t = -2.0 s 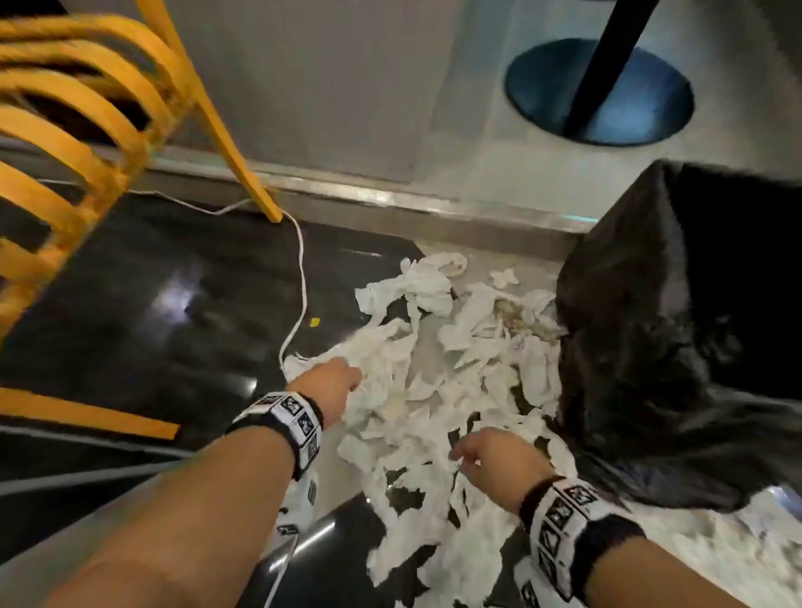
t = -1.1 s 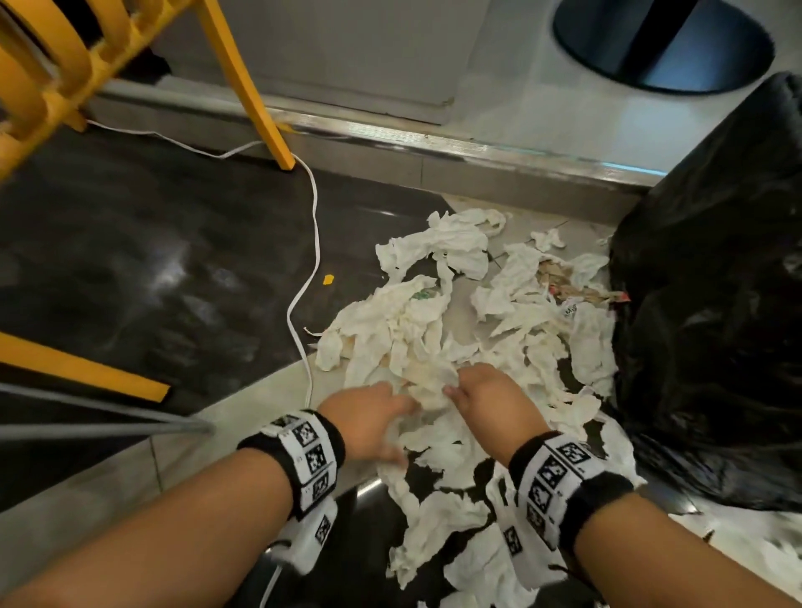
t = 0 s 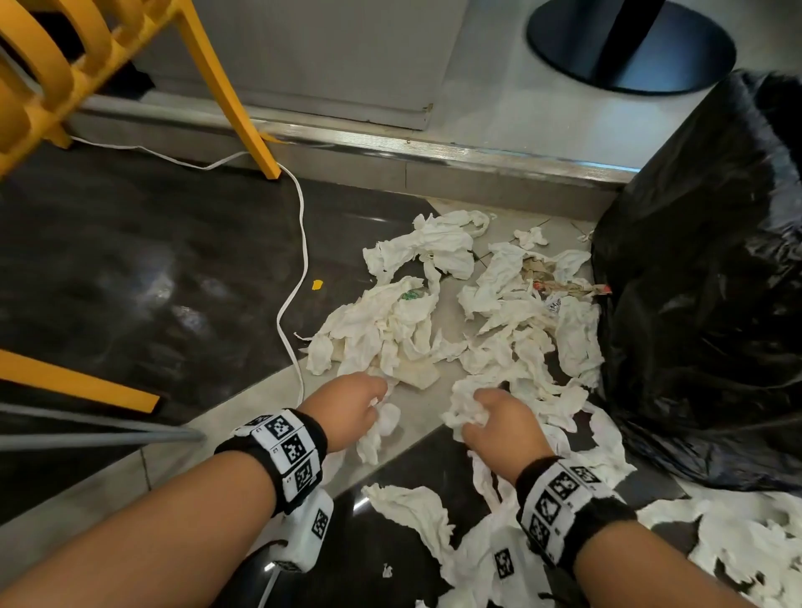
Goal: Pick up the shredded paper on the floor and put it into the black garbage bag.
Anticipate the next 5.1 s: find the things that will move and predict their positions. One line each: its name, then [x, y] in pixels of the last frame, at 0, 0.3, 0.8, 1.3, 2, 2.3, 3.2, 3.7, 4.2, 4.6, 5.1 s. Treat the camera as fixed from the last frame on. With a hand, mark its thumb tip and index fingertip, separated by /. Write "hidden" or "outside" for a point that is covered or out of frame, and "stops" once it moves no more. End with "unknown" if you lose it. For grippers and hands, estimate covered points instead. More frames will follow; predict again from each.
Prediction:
wad of white shredded paper: [466, 407] [407, 483] [516, 310] outside outside hidden hidden hidden hidden hidden hidden
bunch of white shredded paper: [380, 420] [374, 388] [389, 362] [388, 328] outside outside hidden hidden hidden hidden hidden
bunch of white shredded paper: hidden hidden hidden hidden hidden hidden [391, 321] [382, 327] [393, 347] [401, 363] [454, 343]
bunch of white shredded paper: [504, 351] [504, 351] [504, 351] [504, 351] [504, 351] [504, 351] [504, 351] [482, 327] [496, 322] [481, 357] [502, 368]
left hand: [371, 404]/[373, 405] [383, 391]/[373, 381] [400, 398]/[421, 384] [390, 326]/[398, 324] outside outside [402, 385]/[416, 379] [379, 356]/[383, 361] [386, 355]/[378, 349] [395, 361]/[395, 351] [434, 341]/[479, 304]
right hand: [465, 421]/[468, 393] [409, 506]/[398, 453] [499, 335]/[479, 319] outside unknown

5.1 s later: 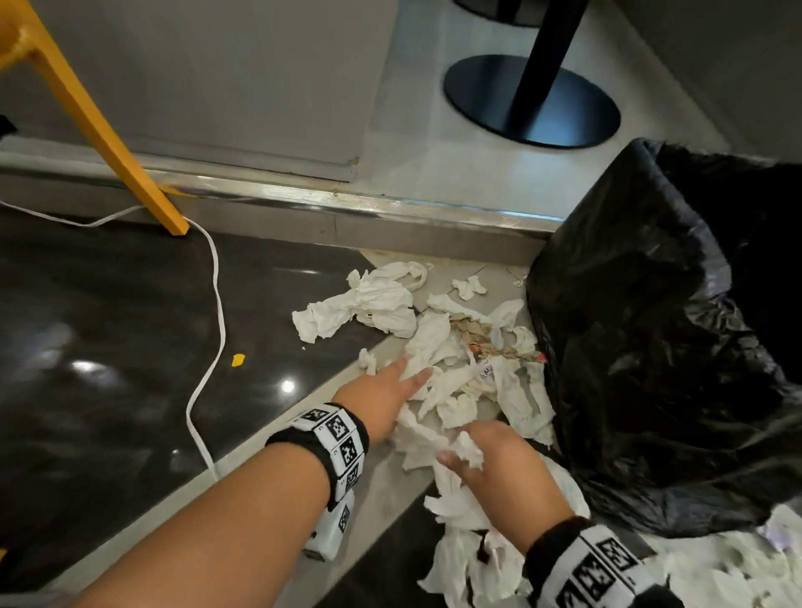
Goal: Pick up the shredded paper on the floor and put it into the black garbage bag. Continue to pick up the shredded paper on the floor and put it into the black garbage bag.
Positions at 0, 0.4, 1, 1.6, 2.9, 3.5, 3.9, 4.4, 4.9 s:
bunch of white shredded paper: [403, 414] [390, 425] [381, 455] [456, 416] outside outside hidden hidden hidden
bunch of white shredded paper: [461, 454] [446, 446] [477, 439] [519, 466] outside hidden hidden hidden hidden
bunch of white shredded paper: [360, 303] [360, 303] [360, 303] [360, 303] hidden hidden [381, 296] [355, 342] [345, 366]
paper wad with brown and red scraps: [489, 342] [489, 342] [489, 342] [489, 342] [489, 342] [489, 342] [489, 342] [489, 342] [434, 378]
left hand: [381, 416]/[426, 368] [365, 428]/[372, 427] [363, 445]/[367, 444] [432, 417]/[444, 392] outside outside [365, 316]/[371, 290] [361, 340]/[375, 330] [361, 417]/[358, 382]
right hand: [434, 450]/[443, 445] [466, 444]/[436, 414] [475, 440]/[468, 426] [517, 452]/[492, 439] outside outside [617, 289]/[621, 289] [508, 333]/[501, 330] [430, 407]/[410, 382]

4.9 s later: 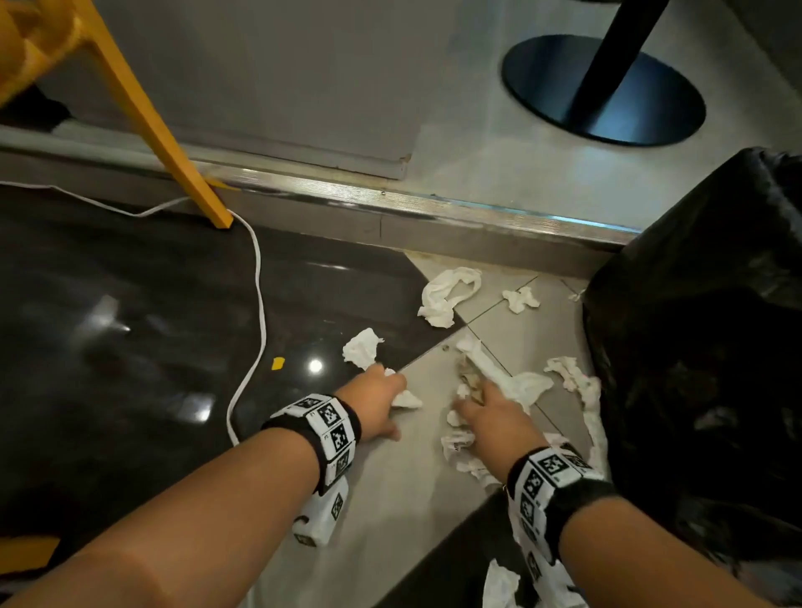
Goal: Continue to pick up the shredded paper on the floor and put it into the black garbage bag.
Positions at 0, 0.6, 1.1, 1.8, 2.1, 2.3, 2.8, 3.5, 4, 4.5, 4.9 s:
bunch of white shredded paper: [382, 374] [371, 338] [351, 340] [311, 354] [445, 297] [449, 295] [505, 424] outside outside hidden hidden
paper wad with brown and red scraps: [476, 395] [513, 385] [522, 395] [529, 389] [557, 408] [573, 441] [515, 501] outside outside hidden hidden
left hand: [400, 435]/[397, 396] [368, 342]/[367, 327] [339, 347]/[342, 333] [284, 354]/[290, 350] [434, 310]/[436, 288] [441, 324]/[441, 308] [501, 444]/[530, 410] outside outside [552, 436]/[556, 432] [439, 491]/[455, 482]
right hand: [474, 432]/[453, 402] [500, 384]/[506, 403] [500, 394]/[511, 396] [502, 386]/[519, 389] [524, 412]/[550, 408] [560, 457]/[571, 434] [528, 489]/[524, 481] outside outside outside [579, 453]/[547, 424]

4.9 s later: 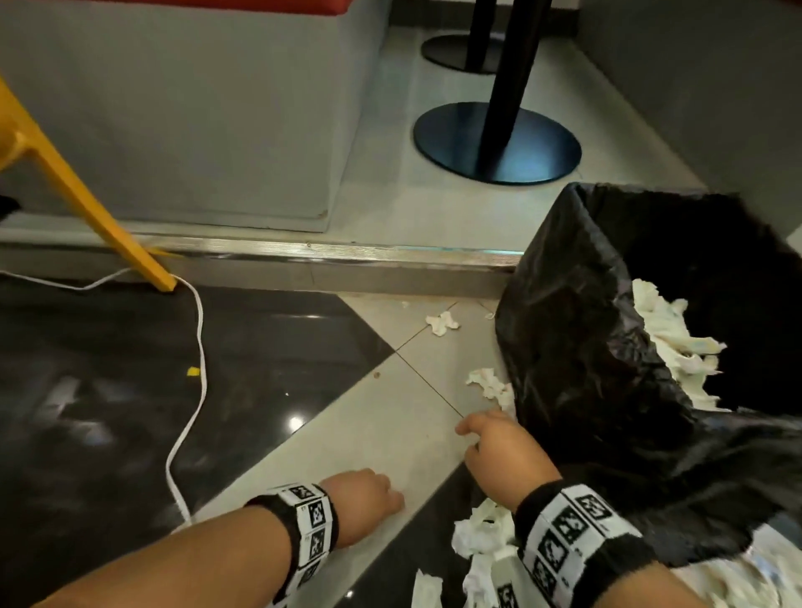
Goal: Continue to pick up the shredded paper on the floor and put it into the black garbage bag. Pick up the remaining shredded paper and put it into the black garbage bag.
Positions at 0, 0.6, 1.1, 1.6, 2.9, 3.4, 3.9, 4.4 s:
bunch of white paper strips: [426, 589] [426, 589] [426, 589] [426, 589] outside outside outside outside
bunch of white paper strips: [486, 533] [486, 533] [486, 533] [495, 523] outside [488, 589] [505, 594] outside
left hand: [370, 507]/[388, 497] [425, 340]/[427, 328] [447, 356]/[449, 354] [451, 426]/[448, 425] outside outside outside outside
right hand: [477, 447]/[453, 427] [494, 441]/[484, 429] [491, 458]/[484, 444] [486, 468]/[516, 479] [520, 583]/outside outside/[465, 560] [470, 593]/[509, 606] outside

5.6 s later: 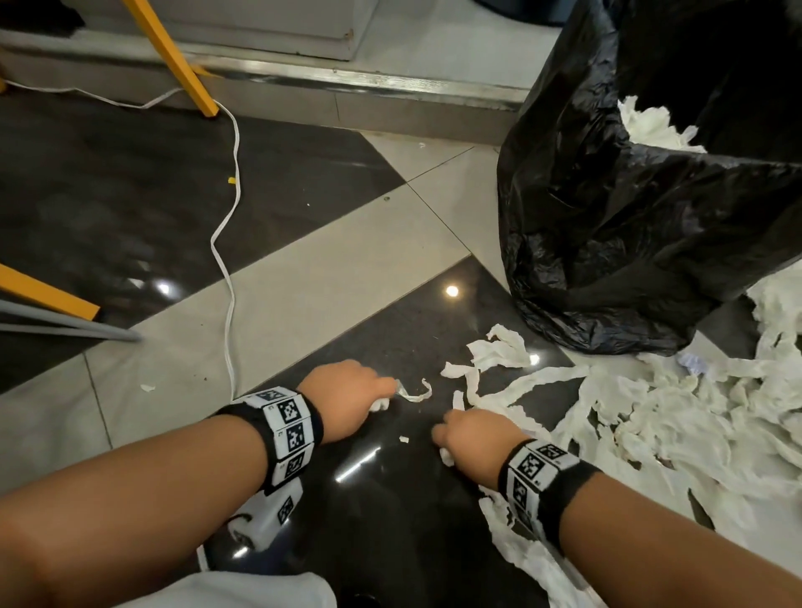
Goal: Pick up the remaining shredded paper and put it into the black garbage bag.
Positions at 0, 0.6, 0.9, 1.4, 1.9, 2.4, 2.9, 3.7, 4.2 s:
bunch of white paper strips: [388, 396] [417, 386] [459, 384] [496, 384] [521, 206] [759, 16] [735, 95] hidden hidden
bunch of white paper strips: [451, 439] [496, 344] [501, 344] [668, 228] outside [786, 120] hidden hidden hidden
small bunch of white paper scraps: hidden hidden hidden hidden hidden [562, 386] [562, 386] [501, 421] [542, 469]
bunch of white shredded paper: hidden hidden hidden hidden hidden hidden [629, 465] [599, 480] [614, 403]
left hand: [367, 400]/[389, 396] [413, 383]/[419, 373] [443, 377]/[459, 368] [473, 392]/[485, 382] [521, 181]/[542, 194] outside [568, 364]/[572, 336] [476, 404]/[493, 412] [523, 501]/[509, 473]
right hand: [456, 448]/[445, 440] [514, 345]/[493, 318] [504, 344]/[503, 334] [619, 237]/[625, 229] outside outside outside/[787, 137] [587, 456]/[530, 423] [595, 354]/[588, 358]

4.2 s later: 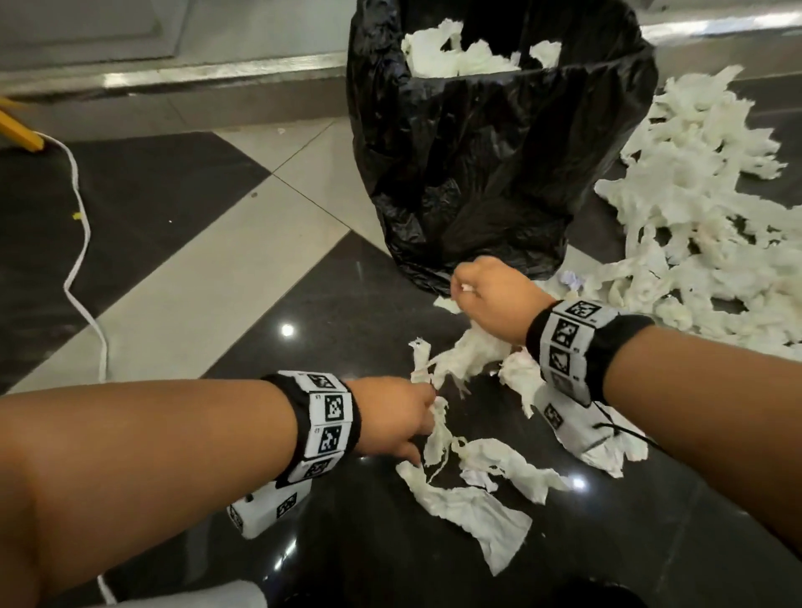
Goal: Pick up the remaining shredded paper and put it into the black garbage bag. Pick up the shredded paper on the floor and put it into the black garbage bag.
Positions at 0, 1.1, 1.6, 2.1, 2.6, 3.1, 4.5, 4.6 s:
small bunch of white paper scraps: [435, 420] [428, 398] [409, 386] [352, 380] [300, 365] [304, 294] hidden hidden
bunch of white shredded paper: [476, 338] [501, 431] [501, 417] [449, 447] [388, 350] outside hidden hidden
left hand: [420, 456]/[409, 433] [422, 390]/[422, 385] [391, 366]/[393, 360] [335, 354]/[333, 352] [282, 338]/[283, 335] [299, 289]/[288, 290] [553, 293]/[552, 289] [563, 341]/[570, 323]
right hand: [458, 296]/[454, 302] [484, 406]/[485, 399] [482, 383]/[477, 368] [440, 436]/[421, 418] [368, 325]/[354, 309] outside [690, 316]/[676, 314] [686, 332]/[671, 332]

